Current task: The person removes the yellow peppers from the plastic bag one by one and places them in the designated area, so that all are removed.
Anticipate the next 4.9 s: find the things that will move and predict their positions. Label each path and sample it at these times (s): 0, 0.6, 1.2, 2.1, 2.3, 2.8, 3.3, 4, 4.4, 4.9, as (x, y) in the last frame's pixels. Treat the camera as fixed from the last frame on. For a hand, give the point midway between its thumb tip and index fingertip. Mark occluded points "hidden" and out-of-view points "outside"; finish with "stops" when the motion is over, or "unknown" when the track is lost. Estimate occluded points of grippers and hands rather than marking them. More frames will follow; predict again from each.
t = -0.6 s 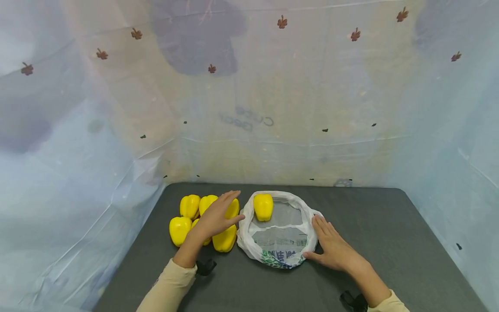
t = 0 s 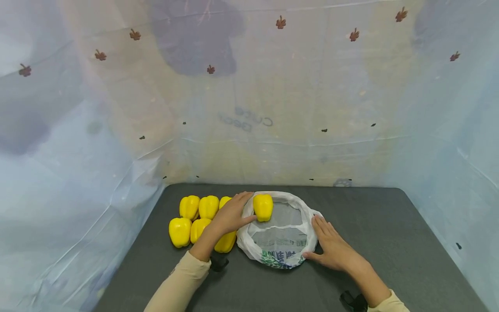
yellow bell pepper: (264, 207) (264, 207) (264, 207) (264, 207) (264, 207) (264, 208) (263, 208) (259, 210) (254, 212) (248, 219)
left hand: (252, 206) (258, 206) (260, 207) (260, 207) (260, 207) (260, 207) (259, 207) (255, 210) (250, 213) (242, 220)

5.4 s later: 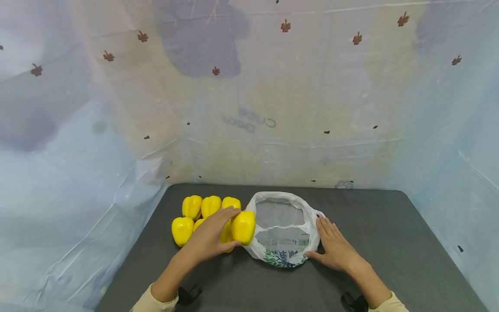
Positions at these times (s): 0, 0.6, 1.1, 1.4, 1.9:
yellow bell pepper: (243, 228) (238, 241) (234, 256) (229, 264) hidden
left hand: (237, 229) (231, 242) (227, 255) (224, 264) unknown

